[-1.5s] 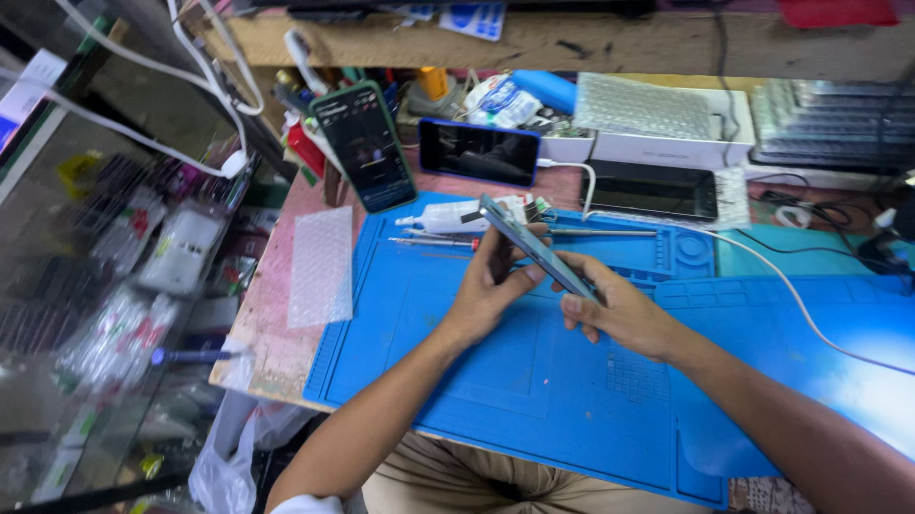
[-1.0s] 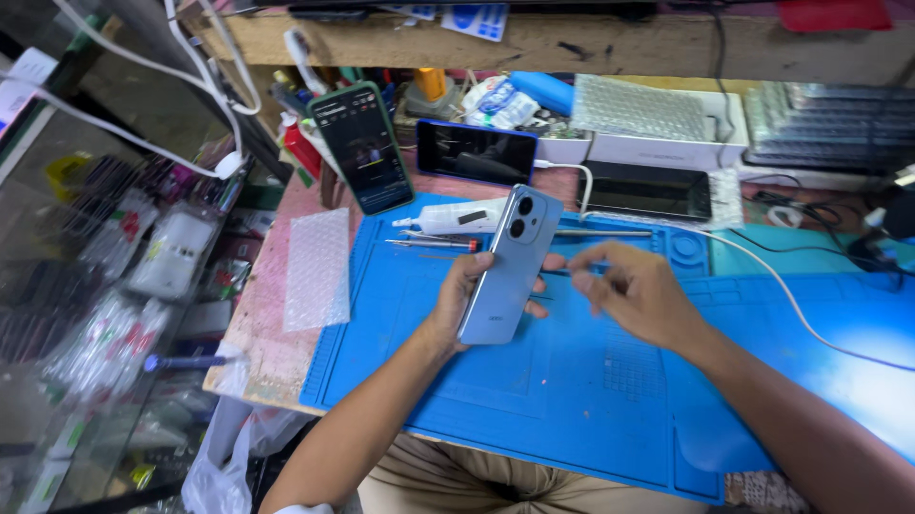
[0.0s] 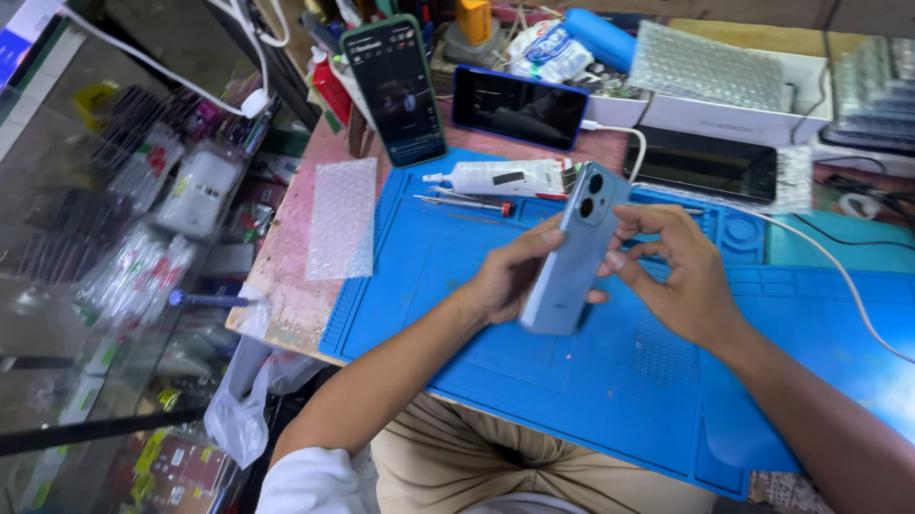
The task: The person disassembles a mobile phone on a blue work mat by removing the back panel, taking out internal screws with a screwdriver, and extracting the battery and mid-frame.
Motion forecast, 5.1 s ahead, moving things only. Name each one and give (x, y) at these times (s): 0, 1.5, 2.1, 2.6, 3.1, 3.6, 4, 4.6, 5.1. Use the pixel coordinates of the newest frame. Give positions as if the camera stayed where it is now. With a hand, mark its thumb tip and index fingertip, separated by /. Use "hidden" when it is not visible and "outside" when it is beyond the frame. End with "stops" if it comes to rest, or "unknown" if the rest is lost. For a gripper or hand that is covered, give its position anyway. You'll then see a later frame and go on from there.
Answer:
phone body with battery and mid-frame: (575, 250) (577, 255) (550, 309) (562, 330) (564, 325) (449, 319) (539, 342) (533, 310) (533, 318)
light blue phone back cover with grey inside: (576, 250) (578, 252) (553, 307) (564, 328) (565, 323) (450, 318) (539, 340) (534, 306) (534, 314)
silver craft knife: (672, 210) (672, 210) (672, 210) (672, 210) (672, 210) (672, 210) (599, 207) (647, 260) (648, 254)
smaller blue silicone mat: (836, 357) (836, 357) (836, 357) (859, 394) (819, 337) stops
left hand: (556, 232)/(600, 213) (486, 202)/(549, 212) (518, 346)/(493, 253) (528, 363)/(501, 274) (541, 374)/(511, 268) (428, 259)/(476, 264) (569, 291)/(571, 299) (528, 352)/(522, 270) (526, 354)/(516, 269)
right hand: (613, 259)/(620, 209) (652, 239)/(641, 205) (758, 335)/(726, 281) outside/(892, 272) (652, 350)/(649, 320) (636, 228)/(629, 213) (621, 222)/(629, 211) (633, 288)/(617, 264) (610, 287)/(608, 271)

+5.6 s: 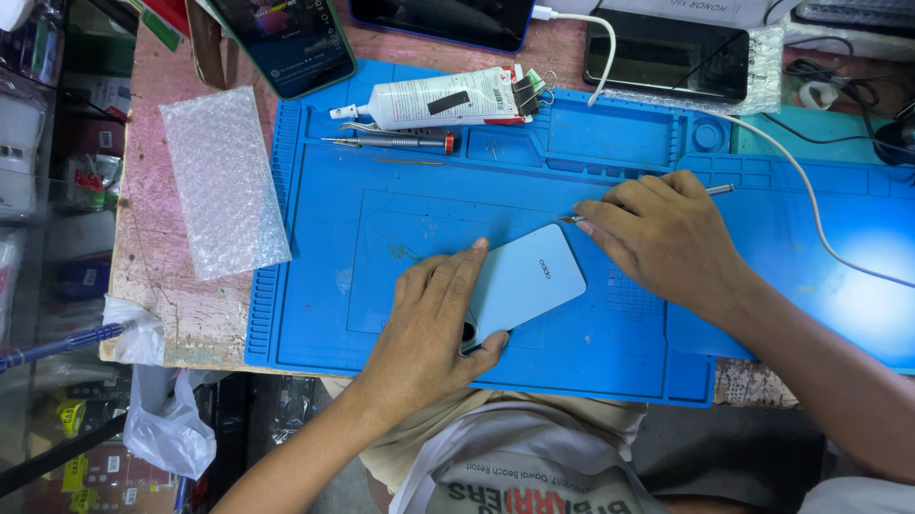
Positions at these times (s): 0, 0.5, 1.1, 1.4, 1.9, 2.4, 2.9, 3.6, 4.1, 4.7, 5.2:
phone body with battery and mid-frame: (503, 294) (506, 296) (506, 295) (509, 295) (504, 294) (498, 293) (498, 291) (517, 244) (519, 267) (542, 218) (525, 261)
light blue phone back cover with grey inside: (506, 293) (508, 294) (508, 293) (513, 292) (515, 283) (177, 211) (220, 168) (187, 220) stops
silver craft knife: (646, 204) (643, 208) (650, 205) (639, 212) (631, 225) (638, 206) (662, 205) stops
left hand: (503, 343)/(478, 242) (504, 343)/(477, 244) (504, 342)/(479, 247) (506, 341)/(481, 245) (511, 335)/(470, 239) (182, 223)/(134, 195) (271, 195)/(136, 155) (571, 507)/(579, 432) (501, 382)/(493, 335) (526, 366)/(468, 299) (463, 299)/(502, 247)
right hand: (584, 234)/(582, 215) (584, 239)/(581, 222) (586, 236)/(584, 219) (583, 244)/(583, 233) (586, 257)/(575, 237) (576, 268)/(573, 213) (530, 331)/(505, 253) (532, 284)/(539, 212) (557, 313)/(549, 224) (604, 232)/(541, 215) (574, 278)/(564, 228)

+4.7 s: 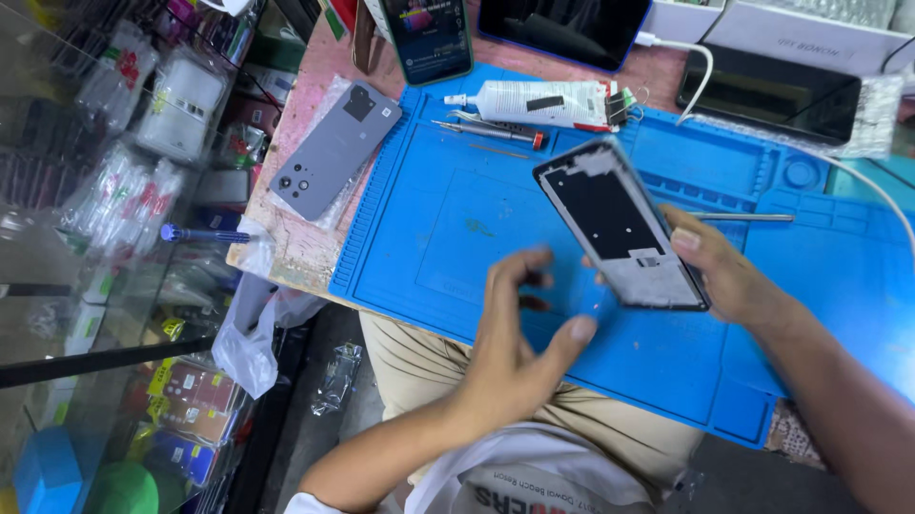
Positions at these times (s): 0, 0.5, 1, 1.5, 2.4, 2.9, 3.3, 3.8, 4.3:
phone body with battery and mid-frame: (619, 224) (596, 252) (549, 232) (546, 234) (579, 224) (550, 219) (713, 210) (690, 249) (750, 285)
left hand: (580, 325)/(541, 259) (535, 269)/(579, 229) (567, 255)/(518, 170) (576, 251)/(511, 173) (622, 244)/(540, 154) (606, 231)/(515, 164) (465, 180)/(438, 145) (528, 170)/(533, 156) (591, 154)/(575, 153)
right hand: (676, 239)/(619, 220) (639, 275)/(638, 223) (607, 277)/(598, 233) (602, 312)/(590, 260) (609, 299)/(604, 276) (606, 292)/(604, 265) (762, 179)/(771, 182) (751, 189)/(748, 176) (798, 160)/(737, 182)

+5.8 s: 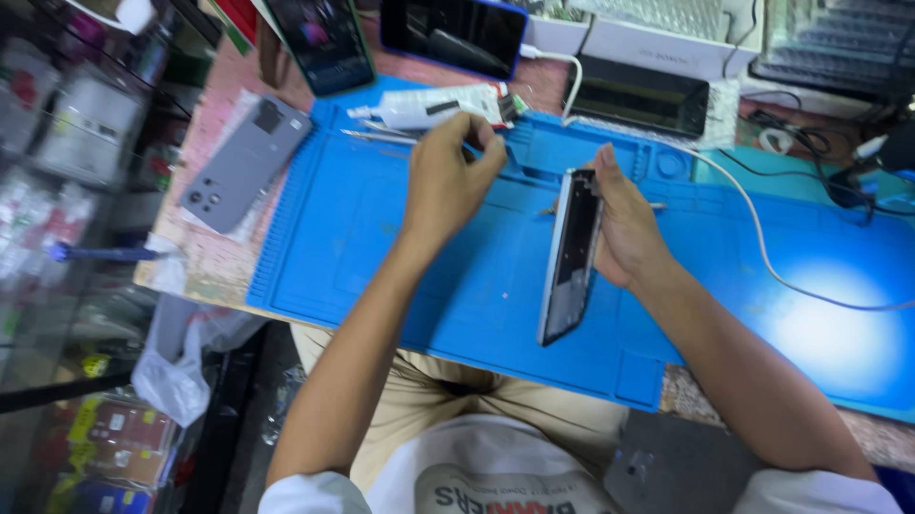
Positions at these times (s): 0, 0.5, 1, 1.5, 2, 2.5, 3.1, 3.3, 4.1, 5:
phone body with battery and mid-frame: (570, 256) (563, 260) (559, 261) (544, 259) (540, 250) (561, 251) (455, 192) (411, 190) (442, 215) (478, 218)
small metal SIM ejector pin: (493, 131) (546, 218) (540, 218) (518, 218) (487, 219) (485, 192) (484, 164) (483, 155) stops
left hand: (495, 145)/(483, 149) (527, 217)/(529, 207) (521, 218)/(520, 205) (500, 217)/(503, 207) (463, 192)/(465, 186) (483, 172)/(491, 161) (396, 178)/(293, 108) (421, 188)/(409, 172) (460, 219)/(406, 159) (493, 266)/(429, 154)
right hand: (614, 150)/(576, 183) (589, 180)/(577, 179) (581, 180)/(568, 179) (560, 191)/(565, 191) (556, 201)/(563, 187) (558, 192)/(570, 177) (498, 237)/(504, 220) (458, 267)/(455, 236) (484, 273)/(472, 279) (534, 202)/(520, 197)

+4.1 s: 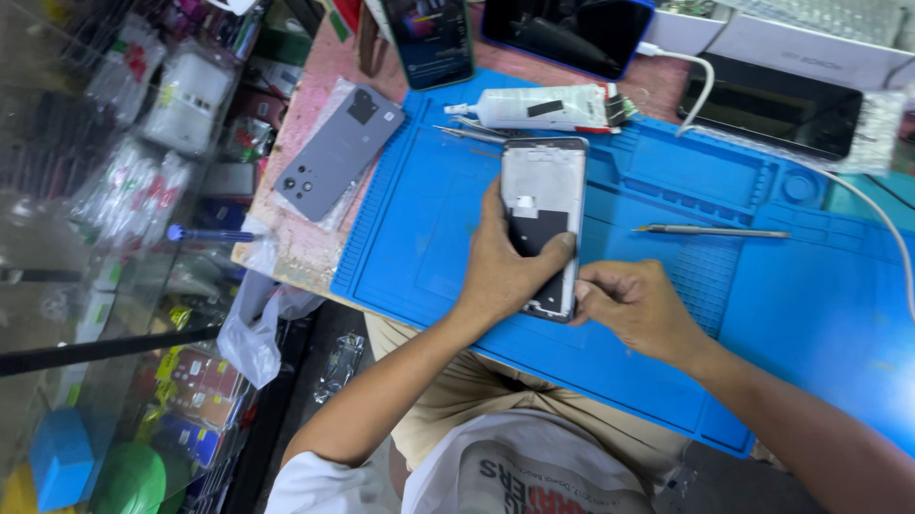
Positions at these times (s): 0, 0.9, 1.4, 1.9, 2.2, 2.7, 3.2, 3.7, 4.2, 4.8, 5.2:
phone body with battery and mid-frame: (542, 228) (583, 238) (562, 243) (540, 268) (535, 282) (533, 275) (542, 271) (533, 209) (551, 203) (566, 209) (558, 210)
left hand: (567, 240)/(512, 167) (602, 298)/(541, 166) (599, 277)/(570, 169) (571, 312)/(584, 219) (562, 321)/(593, 237) (550, 319)/(599, 252) (557, 323)/(604, 238) (547, 242)/(501, 176) (552, 234)/(526, 135) (557, 269)/(557, 141) (538, 270)/(542, 144)
right hand: (578, 294)/(562, 297) (648, 226)/(632, 218) (632, 242)/(618, 222) (612, 271)/(598, 227) (615, 270)/(605, 258) (606, 276)/(576, 252) (596, 301)/(562, 256) (572, 303)/(569, 255) (568, 301)/(585, 225) (605, 237)/(650, 124) (609, 234)/(648, 138)

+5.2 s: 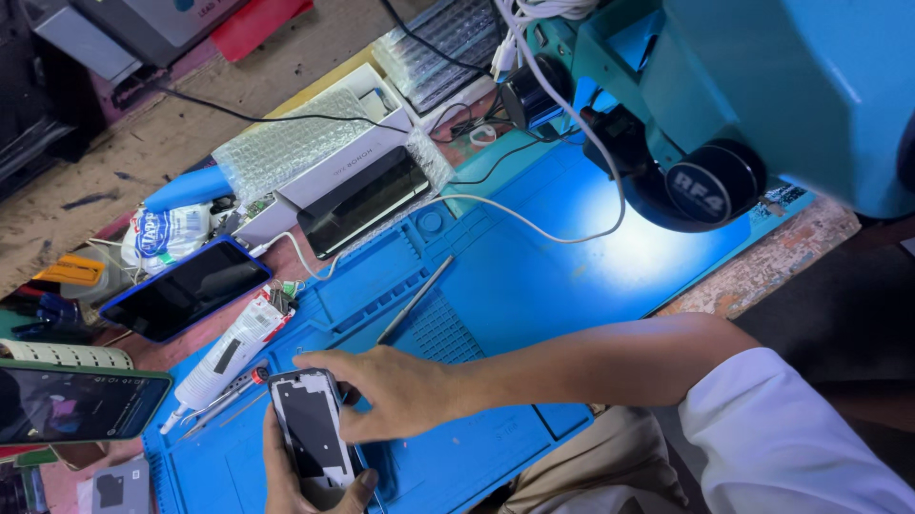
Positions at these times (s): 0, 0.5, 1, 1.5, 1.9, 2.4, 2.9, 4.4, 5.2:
phone body with battery and mid-frame: (315, 440) (338, 450) (331, 457) (329, 468) (331, 486) (331, 477) (312, 463) (276, 464) (288, 464)
left hand: (368, 470)/(275, 400) (363, 504)/(272, 418) outside/(281, 420) outside/(282, 449) outside/(286, 463) outside/(308, 471) outside/(327, 457) (281, 479)/(253, 463) (295, 480)/(250, 462)
right hand: (345, 430)/(300, 356) (356, 386)/(330, 378) (383, 402)/(349, 384) (377, 406)/(351, 397) (384, 410)/(370, 412) (364, 386)/(349, 397) (359, 392)/(350, 395) (369, 448)/(362, 443) (375, 459)/(373, 461)

